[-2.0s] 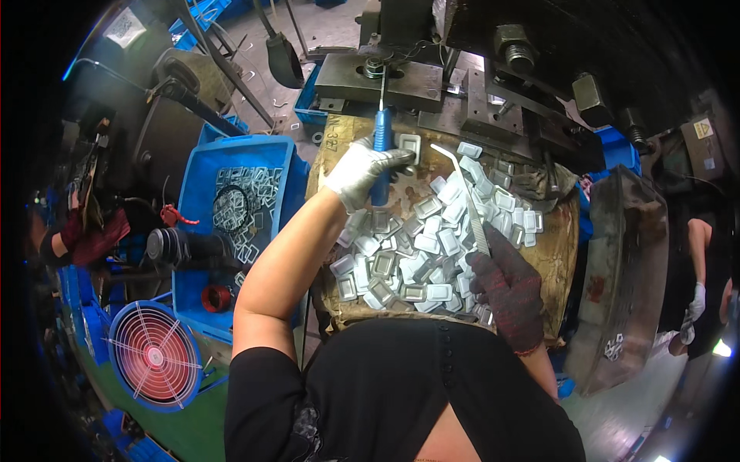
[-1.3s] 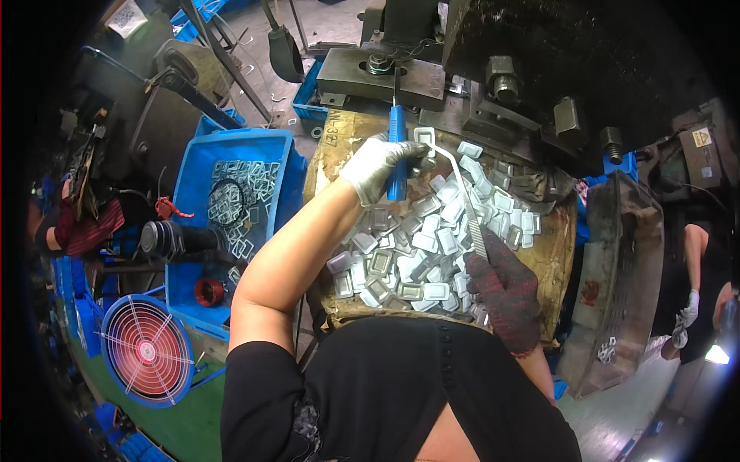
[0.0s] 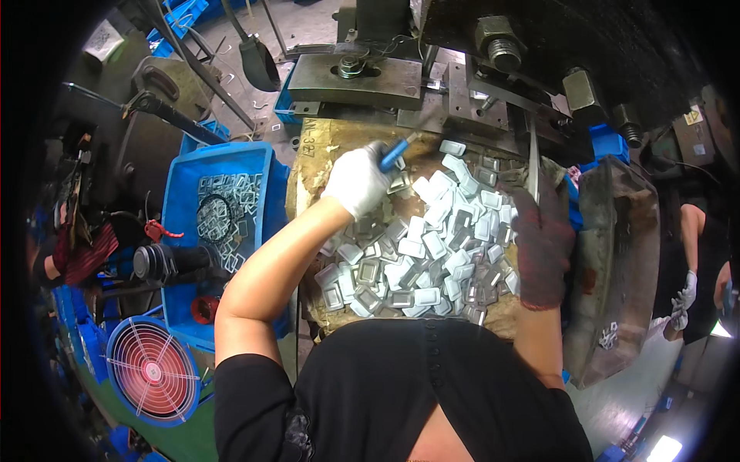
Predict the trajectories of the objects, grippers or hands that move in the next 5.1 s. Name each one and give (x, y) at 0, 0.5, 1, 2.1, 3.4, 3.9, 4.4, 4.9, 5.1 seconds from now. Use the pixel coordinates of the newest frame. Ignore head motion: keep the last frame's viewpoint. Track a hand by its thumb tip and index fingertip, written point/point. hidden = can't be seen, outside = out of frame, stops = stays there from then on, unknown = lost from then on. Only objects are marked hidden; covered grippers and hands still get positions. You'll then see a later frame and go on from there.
blue-handled blade tool: (398, 151) (377, 135) (383, 132) (444, 85) (383, 135) (397, 119) (438, 78) (419, 215) (411, 184)
long bent metal tweezers: (533, 167) (459, 208) (444, 219) (527, 183) (458, 211) (498, 198) (532, 169) (508, 147) (538, 166)
small rectangular metal blank: (397, 163) (401, 145) (397, 162) (509, 115) hidden hidden hidden hidden hidden
small rectangular metal blank: hidden hidden hidden (397, 177) (412, 143) (466, 131) hidden hidden hidden
left hand: (398, 171)/(390, 155) (401, 149)/(399, 147) (392, 163)/(387, 151) (418, 94)/(412, 97) (408, 145)/(409, 150) (399, 140)/(380, 134) (426, 100)/(409, 99) (396, 231)/(402, 210) (390, 193)/(400, 178)
right hand: (524, 200)/(536, 176) (466, 262)/(473, 233) (457, 272)/(463, 244) (523, 223)/(530, 197) (464, 263)/(471, 236) (496, 243)/(504, 218) (519, 206)/(529, 184) (506, 188)/(512, 170) (528, 201)/(542, 181)

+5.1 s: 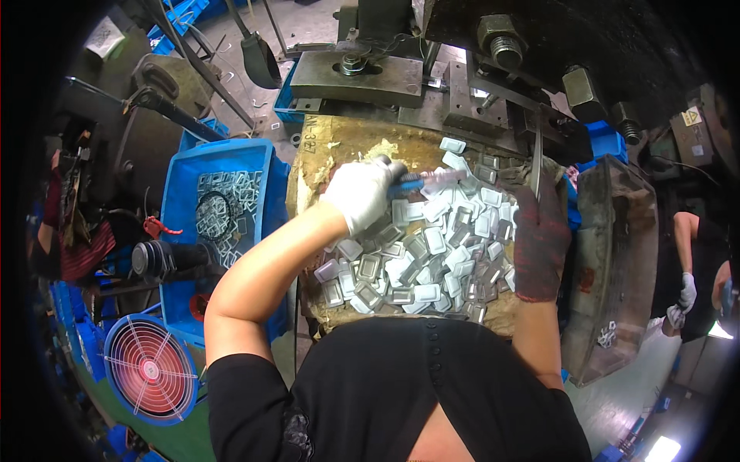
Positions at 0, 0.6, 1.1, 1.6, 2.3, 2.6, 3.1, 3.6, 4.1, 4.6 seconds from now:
blue-handled blade tool: (410, 181) (374, 132) (385, 135) (414, 107) (409, 231) (419, 222) (389, 145) (371, 137) (428, 93) (407, 104)
long bent metal tweezers: (536, 164) (483, 211) (463, 220) (499, 201) (503, 142) (530, 158) (512, 200) (455, 213) (521, 186) (514, 147)
small rectangular metal blank: (383, 163) (400, 152) (404, 164) (467, 138) hidden hidden hidden hidden hidden hidden
small rectangular metal blank: hidden hidden hidden hidden hidden hidden (397, 164) (405, 140) (497, 124) hidden
left hand: (389, 190)/(399, 175) (398, 150)/(388, 155) (404, 159)/(399, 151) (410, 124)/(399, 120) (388, 225)/(412, 207) (397, 214)/(416, 199) (390, 162)/(376, 152) (397, 150)/(400, 159) (408, 112)/(400, 106) (405, 122)/(390, 118)
right hand: (527, 198)/(540, 178) (486, 264)/(492, 237) (471, 272)/(477, 242) (496, 250)/(503, 223) (497, 181)/(510, 158) (521, 193)/(535, 168) (506, 242)/(518, 214) (464, 262)/(472, 232) (515, 229)/(525, 208) (510, 181)/(516, 160)

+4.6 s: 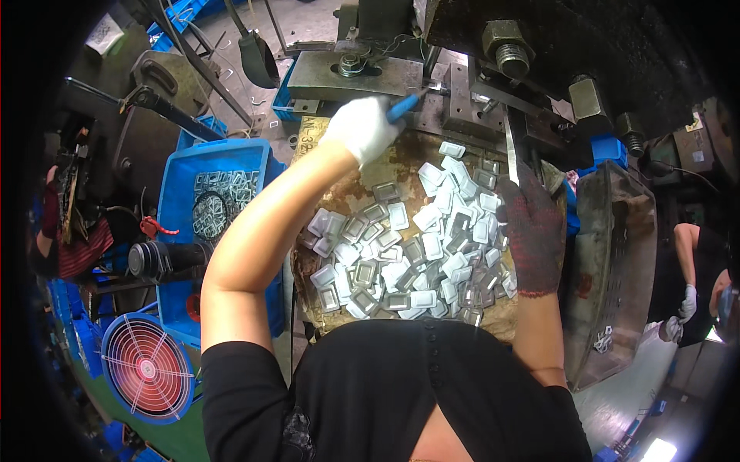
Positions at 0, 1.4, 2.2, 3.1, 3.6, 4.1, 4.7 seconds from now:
blue-handled blade tool: (402, 107) (382, 133) (404, 129) (379, 134) (401, 119) (422, 87) (370, 140)
long bent metal tweezers: (511, 152) (447, 223) (510, 154) (454, 217) (482, 203) (517, 162) (527, 187)
small rectangular metal blank: (386, 192) (399, 163) hidden hidden hidden hidden hidden
small rectangular metal blank: hidden hidden hidden (404, 149) (449, 139) hidden hidden
left hand: (401, 126)/(386, 121) (401, 161)/(394, 149) (398, 151)/(382, 143) (407, 153)/(397, 157) (413, 141)/(399, 147) (413, 106)/(403, 101) (389, 163)/(381, 162)
right hand: (507, 188)/(513, 166) (459, 274)/(463, 241) (499, 189)/(506, 171) (464, 267)/(468, 239) (485, 254)/(491, 229) (513, 198)/(518, 178) (518, 228)/(529, 203)

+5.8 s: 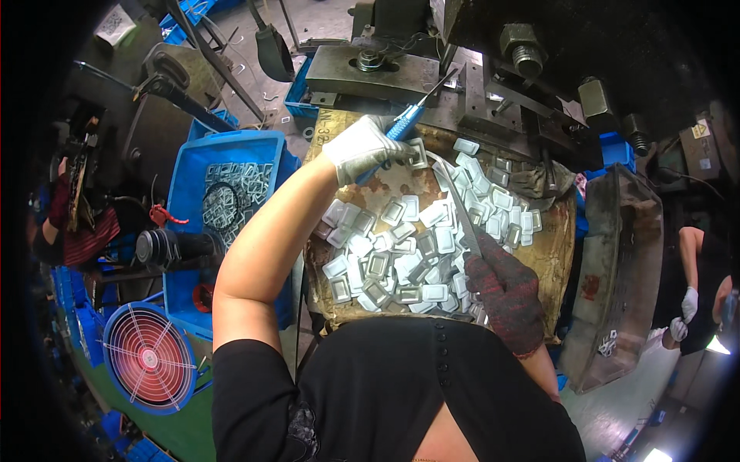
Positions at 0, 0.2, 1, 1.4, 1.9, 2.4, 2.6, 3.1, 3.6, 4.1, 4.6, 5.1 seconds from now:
blue-handled blade tool: (402, 124) (409, 118) (415, 91) (415, 193) (391, 152) (392, 139) (402, 136) (407, 127) (423, 116) (458, 85) (427, 189) (372, 135)
long bent metal tweezers: (462, 215) (472, 210) (525, 157) (540, 159) (518, 208) (474, 223) (477, 221) (465, 222) (484, 214) (540, 168) (524, 152) (491, 208)
small rectangular metal blank: hidden hidden hidden hidden hidden (418, 146) (427, 144) (419, 159) (444, 147) hidden hidden hidden
small rectangular metal blank: hidden hidden hidden hidden (410, 191) (410, 191) (410, 191) (410, 191) (410, 191) (410, 191) (395, 172) (398, 150)
left hand: (417, 152)/(414, 138) (427, 149)/(424, 137) (417, 113)/(402, 102) (399, 208)/(389, 192) (393, 169)/(376, 155) (419, 153)/(419, 157) (428, 151)/(426, 154) (420, 158)/(413, 148) (432, 144)/(417, 142) (435, 99)/(424, 102) (403, 198)/(402, 184) (397, 153)/(391, 160)
right hand: (476, 265)/(478, 237) (482, 263)/(486, 236) (520, 194)/(526, 175) (528, 195)/(536, 176) (513, 256)/(521, 231) (484, 275)/(487, 248) (486, 275)/(491, 246) (479, 275)/(485, 246) (493, 266)/(496, 239) (535, 207)/(543, 188) (521, 189)/(530, 171) (495, 257)/(502, 232)

